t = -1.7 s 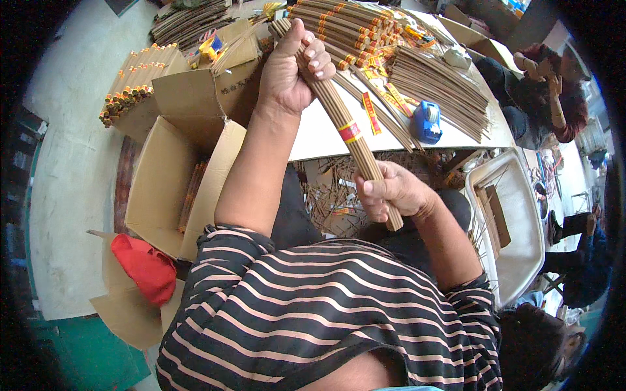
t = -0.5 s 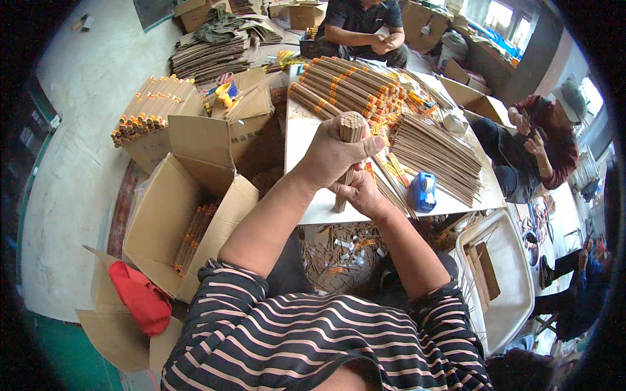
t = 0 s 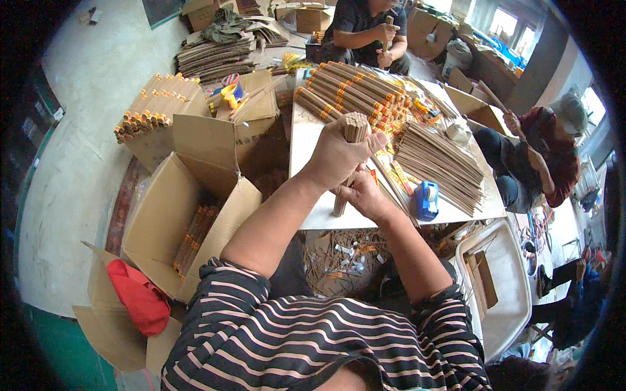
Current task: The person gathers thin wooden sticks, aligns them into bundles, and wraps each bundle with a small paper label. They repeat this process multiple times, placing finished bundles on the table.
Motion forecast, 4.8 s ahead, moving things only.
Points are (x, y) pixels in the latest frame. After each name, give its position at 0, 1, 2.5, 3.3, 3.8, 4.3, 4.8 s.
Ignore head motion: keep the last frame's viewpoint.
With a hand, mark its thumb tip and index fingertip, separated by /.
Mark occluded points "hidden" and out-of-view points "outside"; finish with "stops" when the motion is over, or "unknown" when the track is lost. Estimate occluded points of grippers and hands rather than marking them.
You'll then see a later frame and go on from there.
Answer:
bundle of thin wooden sticks: (347, 164) (394, 242) (316, 274) (307, 300) (311, 309) stops
red and yellow paper label: (388, 210) (388, 210) (377, 193) (370, 275) (375, 286) stops
left hand: (385, 137)/(369, 148) (412, 257)/(413, 234) (344, 241)/(343, 260) (353, 255)/(355, 267) (357, 263)/(360, 276) stops
right hand: (330, 185)/(331, 184) (395, 234)/(408, 208) (374, 184)/(384, 183) (364, 262)/(366, 270) (361, 268)/(366, 277) (361, 268)/(368, 278) (363, 272)/(372, 279)

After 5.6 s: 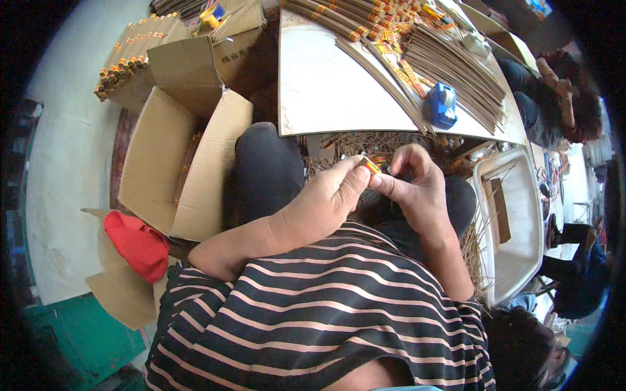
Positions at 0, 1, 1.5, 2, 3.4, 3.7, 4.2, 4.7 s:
bundle of thin wooden sticks: (358, 178) (382, 197) (377, 204) (351, 230) (336, 222) (331, 219) (329, 210) (329, 212)
red and yellow paper label: (371, 167) (384, 189) (378, 179) (383, 215) (378, 181) (376, 181) (369, 173) (383, 185)
left hand: (365, 171)/(368, 170) (386, 205)/(374, 162) (387, 207)/(372, 159) (375, 208)/(380, 171) (371, 175)/(377, 191) (365, 166)/(374, 190) (359, 157)/(373, 187) (370, 145)/(386, 186)
right hand: (373, 176)/(390, 171) (391, 209)/(377, 192) (390, 204)/(384, 201) (393, 212)/(387, 208) (373, 198)/(389, 196) (370, 200)/(387, 192) (362, 196)/(385, 178) (431, 141)/(415, 140)

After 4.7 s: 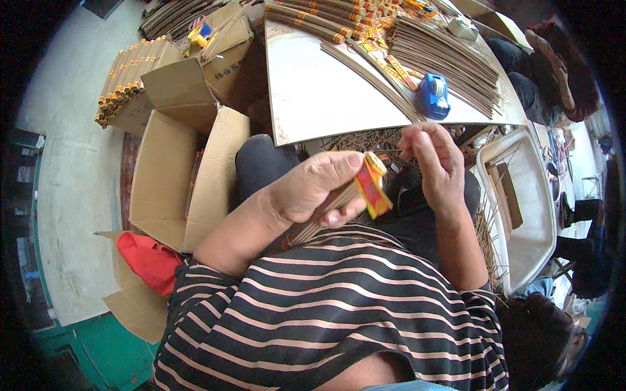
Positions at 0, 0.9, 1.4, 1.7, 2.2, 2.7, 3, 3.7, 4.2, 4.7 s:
bundle of thin wooden sticks: (321, 217) (325, 216) (327, 218) (333, 219) (334, 227) (342, 220) (344, 221) (382, 128) (398, 110) (395, 111)
red and yellow paper label: (372, 186) (371, 163) (375, 174) (379, 175) (385, 175) (386, 177) (389, 172) (432, 74) (438, 66) (439, 68)
left hand: (353, 148)/(376, 186) (356, 148)/(372, 176) (360, 156)/(378, 198) (363, 153)/(383, 183) (376, 171)/(384, 197) (378, 164)/(390, 184) (387, 175)/(394, 188) (432, 64)/(430, 81) (437, 57)/(439, 71) (438, 59)/(439, 72)
right hand: (418, 135)/(402, 135) (369, 180)/(384, 174) (377, 188)/(382, 164) (373, 194)/(376, 158) (376, 194)/(384, 167) (386, 191)/(388, 167) (386, 192)/(395, 172) (442, 104)/(442, 109) (441, 104)/(440, 110) (442, 120)/(441, 124)

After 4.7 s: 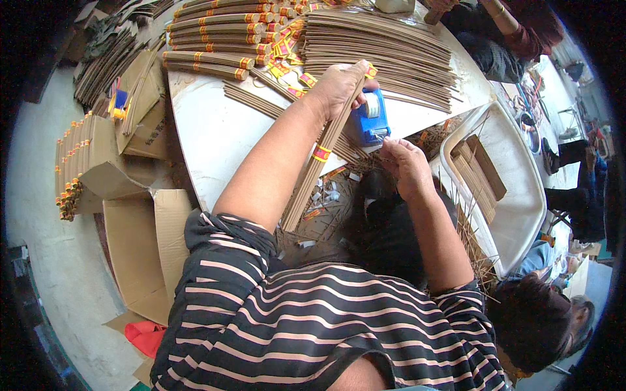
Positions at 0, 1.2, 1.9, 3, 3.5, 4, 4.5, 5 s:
bundle of thin wooden sticks: (326, 147) (247, 299) (254, 315) (267, 324) (267, 326) (270, 316) (274, 326) (273, 330)
red and yellow paper label: (370, 72) (317, 222) (313, 245) (304, 267) (295, 272) (309, 263) (309, 266) (305, 273)
left hand: (365, 61)/(370, 76) (305, 212)/(322, 228) (301, 247)/(319, 258) (274, 267)/(326, 236) (262, 268)/(324, 226) (268, 284)/(309, 212) (283, 276)/(309, 217) (285, 295)/(324, 230)
right hand: (385, 141)/(385, 144) (326, 239)/(336, 233) (318, 262)/(340, 247) (307, 286)/(323, 248) (305, 291)/(307, 266) (312, 251)/(302, 230) (301, 279)/(298, 248) (310, 265)/(305, 247)

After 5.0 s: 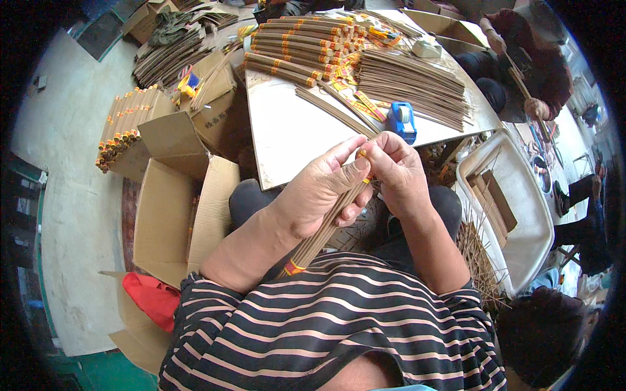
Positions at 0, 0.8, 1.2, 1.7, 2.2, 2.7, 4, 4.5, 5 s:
bundle of thin wooden sticks: (323, 227) (267, 152) (274, 110) (305, 120) (411, 133) (293, 115) (294, 110) (300, 123) (289, 109)
red and yellow paper label: (364, 164) (247, 48) (240, 60) (199, 85) (308, 165) hidden hidden (331, 217) hidden
left hand: (358, 151)/(377, 145) (259, 57)/(300, 43) (273, 48)/(262, 57) (217, 64)/(228, 78) (304, 155)/(325, 179) (307, 81)/(292, 64) (302, 43)/(298, 33) (292, 44)/(281, 29) (322, 91)/(309, 88)
right hand: (370, 152)/(364, 152) (399, 142)/(388, 126) (394, 144)/(386, 141) (339, 153)/(325, 140) (354, 131)/(362, 137) (281, 143)/(286, 131) (273, 131)/(282, 123) (282, 133)/(287, 127) (286, 156)/(288, 138)

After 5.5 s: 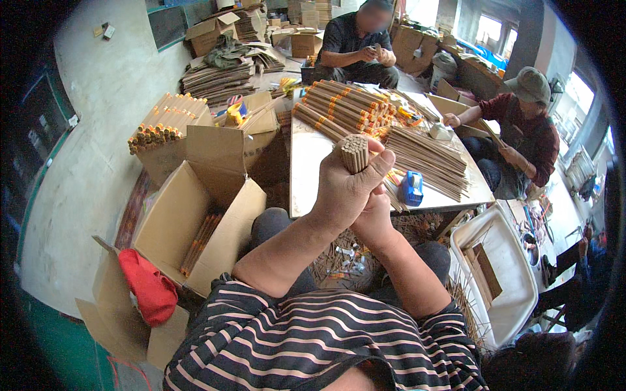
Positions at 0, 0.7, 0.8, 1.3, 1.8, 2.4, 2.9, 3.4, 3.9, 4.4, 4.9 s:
bundle of thin wooden sticks: (355, 158) (363, 221) (328, 259) (319, 269) (330, 247) (319, 225) (319, 224) (318, 222) (309, 220) (318, 238) (319, 251)
red and yellow paper label: hidden hidden hidden hidden hidden (386, 170) (391, 170) (392, 173) (357, 217) (355, 240) (365, 234)
left hand: (390, 154)/(381, 155) (376, 229)/(379, 209) (375, 246)/(380, 228) (355, 227)/(359, 246) (350, 215)/(355, 237) (332, 203)/(338, 221) unknown
right hand: (337, 197)/(345, 175) (364, 203)/(371, 198) (368, 209)/(370, 210) (362, 225)/(355, 222) (355, 221)/(349, 218) (387, 175)/(394, 175) (391, 167)/(395, 169) (386, 168)/(396, 170) (351, 208)/(355, 213) (351, 221)/(342, 232) (363, 227)/(362, 229)

